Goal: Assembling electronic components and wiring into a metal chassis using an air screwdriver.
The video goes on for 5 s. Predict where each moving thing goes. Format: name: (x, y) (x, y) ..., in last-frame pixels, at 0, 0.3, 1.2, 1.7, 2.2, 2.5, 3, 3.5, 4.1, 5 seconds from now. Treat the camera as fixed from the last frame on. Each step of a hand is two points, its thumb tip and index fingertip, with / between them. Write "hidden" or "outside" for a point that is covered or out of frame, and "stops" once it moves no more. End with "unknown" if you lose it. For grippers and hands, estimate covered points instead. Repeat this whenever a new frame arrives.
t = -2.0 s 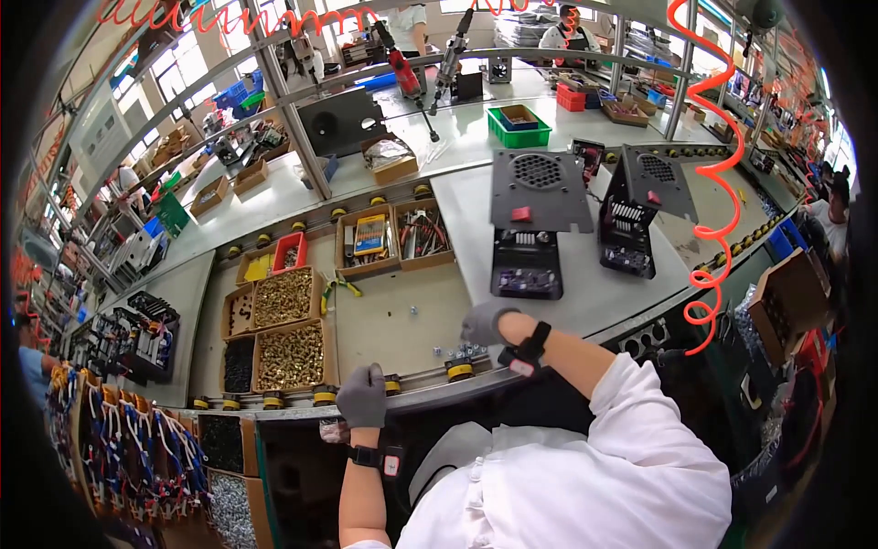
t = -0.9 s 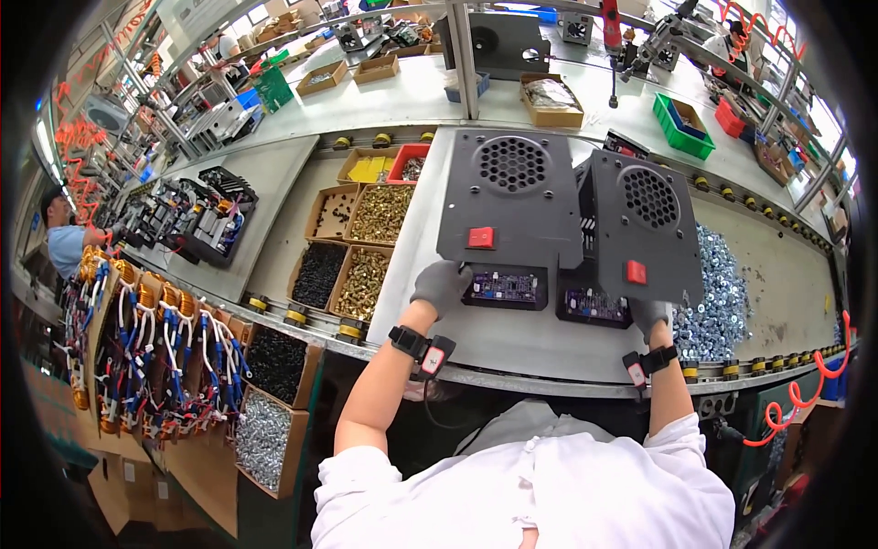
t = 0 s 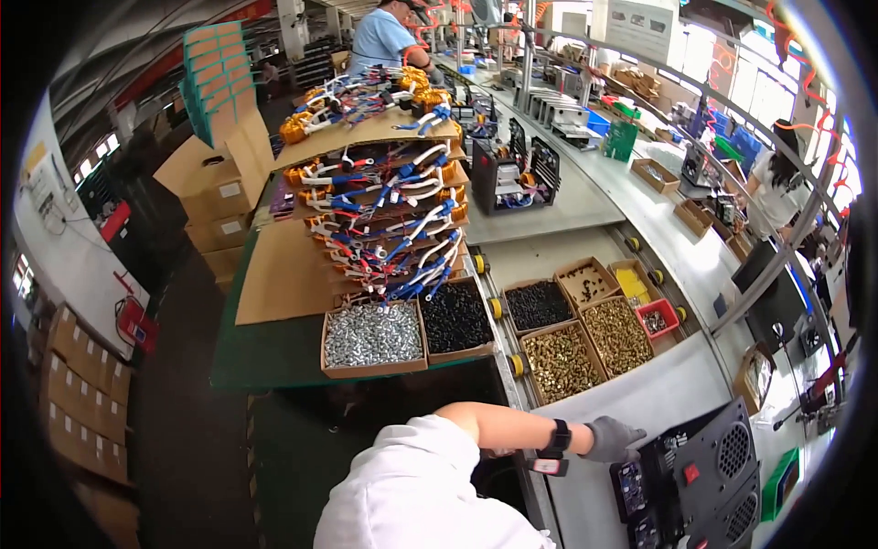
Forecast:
black metal chassis with fan grille and red switch: (716, 528) outside stops
copper toroid coil with blue and white leads: hidden hidden hidden hidden (397, 124) (441, 162) (523, 241) (580, 528) (611, 508) (644, 538)
flat cardboard sheet: (364, 137) (364, 137) (364, 137) (359, 133) (328, 168) (441, 236) stops
left hand: (632, 453)/(638, 429) (608, 283)/(610, 251) (604, 473)/(609, 464) (446, 129)/(438, 121) (357, 206)/(347, 208) (428, 130)/(395, 114) (536, 263)/(552, 197) (572, 535)/(608, 529) (622, 514)/(637, 495) outside/(667, 526)
right hand: (676, 541)/(682, 531) (675, 547)/(681, 539) outside outside outside outside outside outside (659, 546)/(657, 529) outside

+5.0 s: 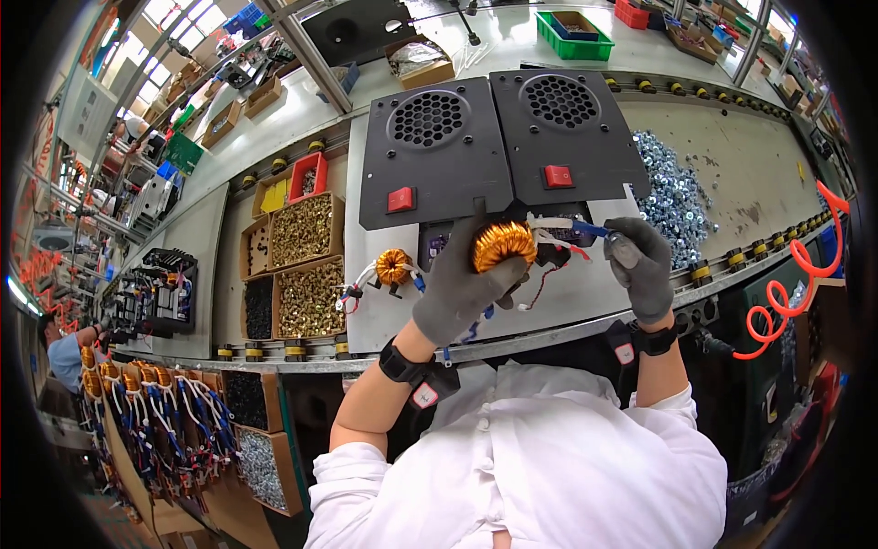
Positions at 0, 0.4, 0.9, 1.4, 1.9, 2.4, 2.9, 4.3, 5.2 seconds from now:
copper toroid coil with blue and white leads: (394, 266) (394, 266) (394, 266) (394, 266) (394, 266) (394, 266) (376, 275) (361, 302) (483, 250)
copper toroid coil with blue and white leads: (503, 248) (556, 260) (576, 227) (572, 219) (570, 219) (569, 220) (574, 229) stops
left hand: (513, 262)/(495, 216) (562, 255)/(565, 248) (565, 201)/(579, 211) (559, 195)/(571, 205) (557, 197)/(571, 206) (577, 211)/(570, 207) (408, 278)/(383, 250) (360, 272)/(387, 252) (492, 220)/(497, 216)
right hand: (616, 240)/(605, 225) (589, 189)/(587, 189) (566, 178)/(566, 175) (568, 171)/(568, 166) (578, 185)/(576, 179) (583, 182)/(581, 176) (585, 170)/(580, 164) (451, 241)/(454, 237) (480, 187)/(485, 189)

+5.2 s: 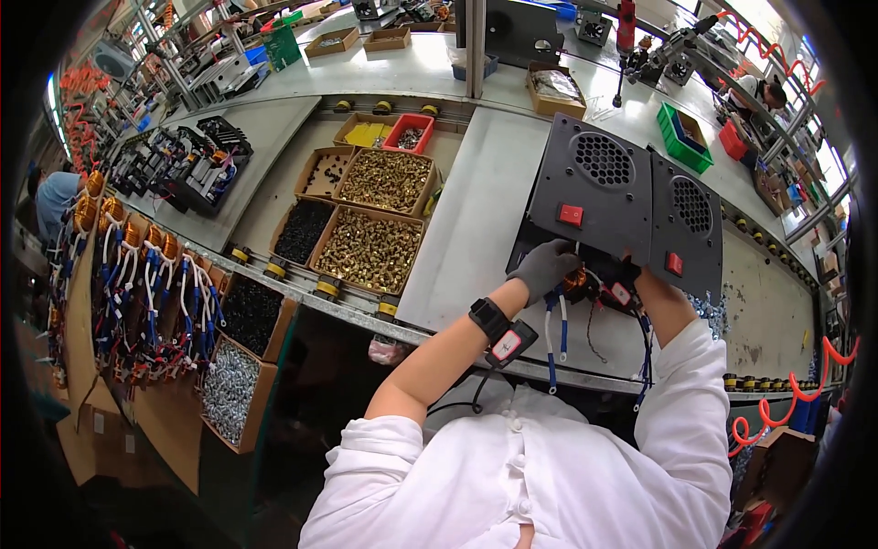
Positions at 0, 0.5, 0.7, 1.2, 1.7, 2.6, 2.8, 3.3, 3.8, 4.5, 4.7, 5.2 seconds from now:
black metal chassis with fan grille and red switch: (590, 199) (590, 199) (590, 199) (590, 199) (580, 182) (584, 192) stops
black metal chassis with fan grille and red switch: (685, 233) (685, 233) (685, 233) (685, 233) (685, 233) (685, 233) (685, 233) (669, 227) (657, 219) (681, 270) (683, 271) (700, 274)
copper toroid coil with blue and white leads: (575, 281) (573, 281) (575, 282) (570, 278) (559, 265) (553, 260) stops
red air screwdriver: (626, 27) (626, 27) (626, 27) (626, 27) (626, 27) outside outside (755, 214) (732, 188) (775, 252) (816, 220) (714, 136)
left hand: (575, 260)/(576, 258) (575, 261)/(572, 259) (575, 262)/(573, 262) (568, 260)/(567, 257) (554, 249)/(553, 242) (453, 279)/(448, 264) (454, 272)/(449, 263) (647, 285)/(624, 275) (637, 281)/(619, 270) (624, 253)/(612, 238) (624, 274)/(622, 260) (646, 276)/(648, 275)
right hand: (577, 227)/(577, 231) (581, 225)/(581, 228) (576, 227)/(577, 230) (561, 241)/(566, 244) (620, 270)/(623, 255) outside unknown

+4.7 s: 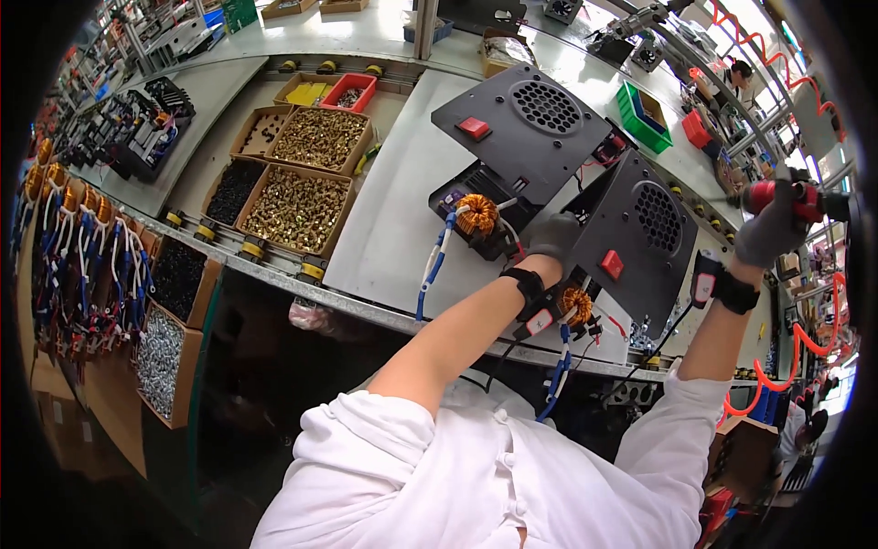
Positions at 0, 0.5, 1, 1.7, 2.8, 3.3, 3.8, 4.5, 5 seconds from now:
black metal chassis with fan grille and red switch: (519, 144) (519, 144) (519, 144) (519, 144) (493, 141) (493, 135) (483, 144) (463, 149) (464, 158)
black metal chassis with fan grille and red switch: (634, 244) (649, 248) (661, 268) (656, 270) (586, 250) stops
red air screwdriver: (789, 202) (675, 98) (664, 135) (656, 138) (643, 80) (624, 72) (621, 54) (426, 29) (432, 53)
left hand: (569, 245)/(567, 230) (593, 247)/(595, 247) (608, 258)/(609, 255) (605, 254)/(606, 252) (536, 208)/(517, 228) (492, 155)/(473, 153) (458, 183)/(450, 175) (467, 181)/(466, 183) (465, 184)/(463, 185)
right hand: (780, 173)/(791, 181) (662, 80)/(675, 77) (645, 133)/(653, 131) (638, 145)/(642, 133) (608, 85)/(600, 86) (594, 72)/(581, 75) (600, 51)/(607, 43) (401, 58)/(409, 34) (408, 93)/(405, 61)

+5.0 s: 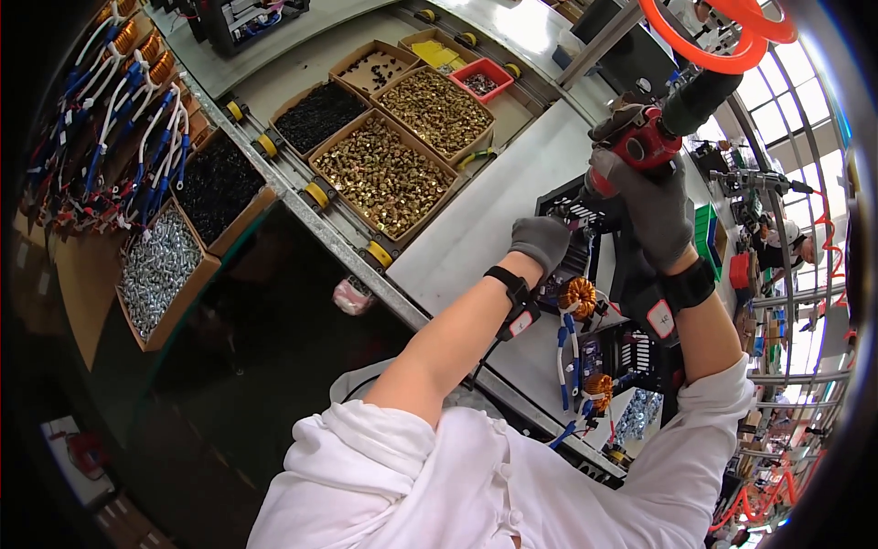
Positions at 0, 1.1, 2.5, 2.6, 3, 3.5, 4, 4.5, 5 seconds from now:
black metal chassis with fan grille and red switch: (599, 240) (630, 257) (640, 257) (641, 256) (635, 251) (680, 330) (696, 331) (696, 331) (670, 325)
black metal chassis with fan grille and red switch: (634, 360) (634, 360) (687, 383) (689, 383) (712, 393) stops
copper toroid coil with blue and white leads: (578, 298) (578, 298) (578, 298) (578, 298) (578, 298) (578, 298) (545, 256) (543, 286) (547, 286)
red air screwdriver: (645, 140) (656, 103) (733, 122) stops
left hand: (553, 234)/(548, 232) (557, 242)/(546, 236) (518, 305)/(562, 261) (521, 303)/(565, 258) (513, 296)/(562, 253) (513, 304)/(521, 272) (531, 150)/(533, 158) (476, 217)/(487, 215) (540, 266)/(535, 295)
right hand: (604, 160)/(611, 123) (633, 96)/(644, 77) (687, 394)/(701, 379) (711, 376)/(721, 366) (737, 398)/(741, 386) (541, 366)/(545, 317) (565, 325)/(566, 304) (542, 303)/(562, 256) (531, 302)/(549, 267)

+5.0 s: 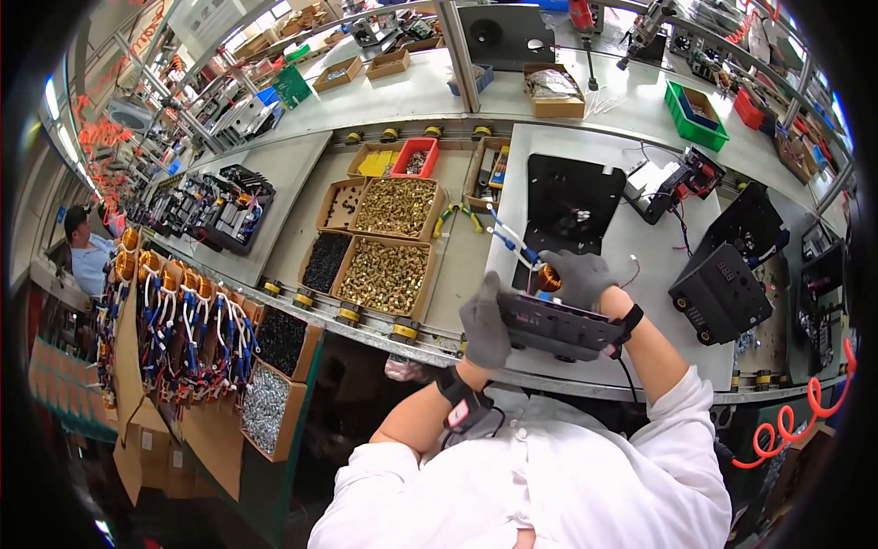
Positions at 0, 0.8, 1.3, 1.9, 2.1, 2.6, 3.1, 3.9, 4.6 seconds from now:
black metal chassis with fan grille and red switch: (565, 254) (566, 257) (548, 250) (581, 243) stops
black metal chassis with fan grille and red switch: (730, 268) (730, 268) (730, 268) (730, 268) (730, 268) (715, 287) (642, 292) (662, 291) (687, 316)
copper toroid coil with blue and white leads: (547, 277) (535, 297) (529, 289) (559, 252) stops
copper toroid coil with blue and white leads: (727, 274) (727, 274) (727, 274) (727, 274) (727, 274) (727, 274) (657, 301) (672, 303) (654, 321)
left hand: (485, 276)/(515, 295) (428, 261)/(460, 268) (430, 230)/(447, 233) (545, 271)/(536, 235) (685, 298)/(686, 241) (646, 299)/(653, 292) (615, 252)/(624, 252) (619, 236)/(624, 233) (596, 248)/(615, 240)
right hand: (542, 299)/(545, 261) (529, 310)/(520, 281) (555, 339)/(553, 291) (656, 264)/(663, 235) (752, 331)/(759, 312) (731, 329)/(749, 305) (647, 330)/(657, 308) (662, 324)/(677, 290) (628, 326)/(636, 304)

